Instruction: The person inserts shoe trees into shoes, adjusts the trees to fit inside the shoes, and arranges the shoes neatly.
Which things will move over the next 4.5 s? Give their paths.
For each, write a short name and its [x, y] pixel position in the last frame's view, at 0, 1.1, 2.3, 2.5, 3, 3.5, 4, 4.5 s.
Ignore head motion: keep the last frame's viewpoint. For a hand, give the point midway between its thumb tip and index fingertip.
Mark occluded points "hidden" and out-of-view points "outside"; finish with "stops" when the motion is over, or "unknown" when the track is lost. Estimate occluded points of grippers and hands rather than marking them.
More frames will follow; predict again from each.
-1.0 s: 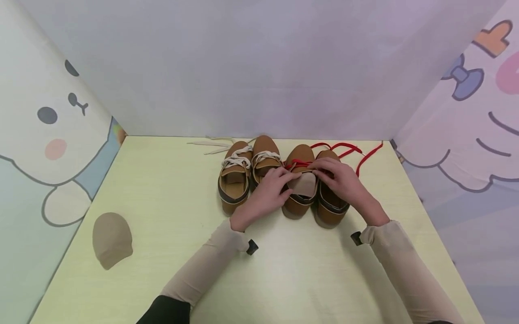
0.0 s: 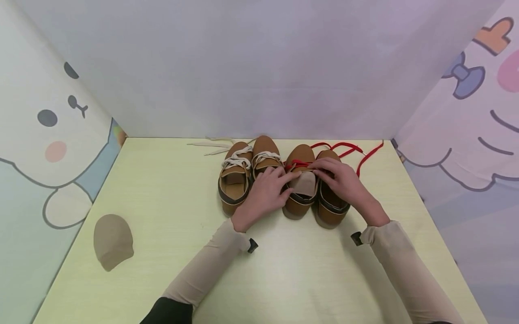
right hand: [314, 172] [313, 172] [311, 182] [310, 183] [310, 186] [308, 189] stops

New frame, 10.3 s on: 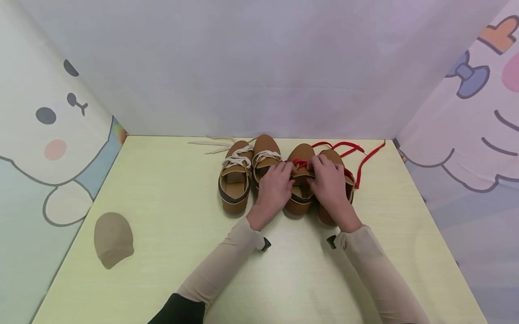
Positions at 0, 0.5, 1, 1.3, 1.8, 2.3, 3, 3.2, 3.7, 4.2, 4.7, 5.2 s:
left hand: [295, 177] [294, 177] [295, 173] [294, 170] [293, 171] [294, 171] [294, 171] [294, 172] [294, 175] [283, 180] [267, 184] [248, 186]

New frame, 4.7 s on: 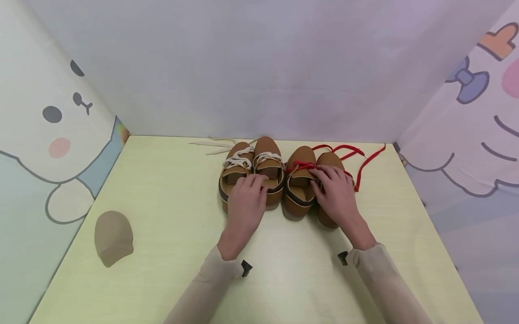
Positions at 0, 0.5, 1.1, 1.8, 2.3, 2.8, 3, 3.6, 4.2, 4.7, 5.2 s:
beige shoe tree: [114, 238] [114, 238] [114, 238] [114, 238] [114, 238] [114, 238] [114, 238] [114, 238] [115, 236] [115, 236] [126, 229]
left hand: [266, 185] [248, 186] [222, 191] [185, 200] [160, 211] [138, 222] [130, 225] [116, 236] [114, 241] [113, 243] [124, 236]
right hand: [313, 178] [316, 181] [320, 182] [329, 183] [333, 182] [338, 183] stops

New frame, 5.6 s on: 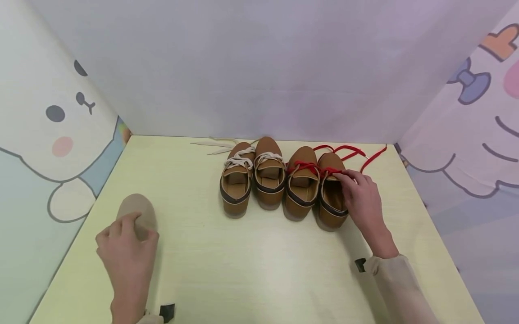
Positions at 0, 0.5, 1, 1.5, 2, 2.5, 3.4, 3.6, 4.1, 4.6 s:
beige shoe tree: [136, 219] [153, 206] [174, 201] [196, 196] [216, 192] [242, 191] [281, 194] [290, 194] [312, 199] [324, 202]
left hand: [139, 228] [156, 216] [176, 211] [203, 208] [227, 207] [255, 210] [297, 214] [305, 214] [328, 212] [339, 210]

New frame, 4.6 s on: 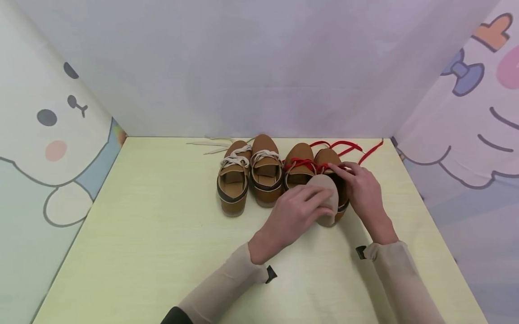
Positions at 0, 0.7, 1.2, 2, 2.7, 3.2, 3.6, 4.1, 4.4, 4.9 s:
beige shoe tree: [321, 199] [330, 197] [335, 193] [338, 191] [339, 190] [338, 189] [336, 188] stops
left hand: [336, 206] [347, 199] [346, 194] [348, 185] [347, 182] [337, 176] [329, 170] stops
right hand: [342, 171] [346, 172] [345, 170] [351, 170] [356, 180] [349, 187] [351, 186] [352, 183] stops

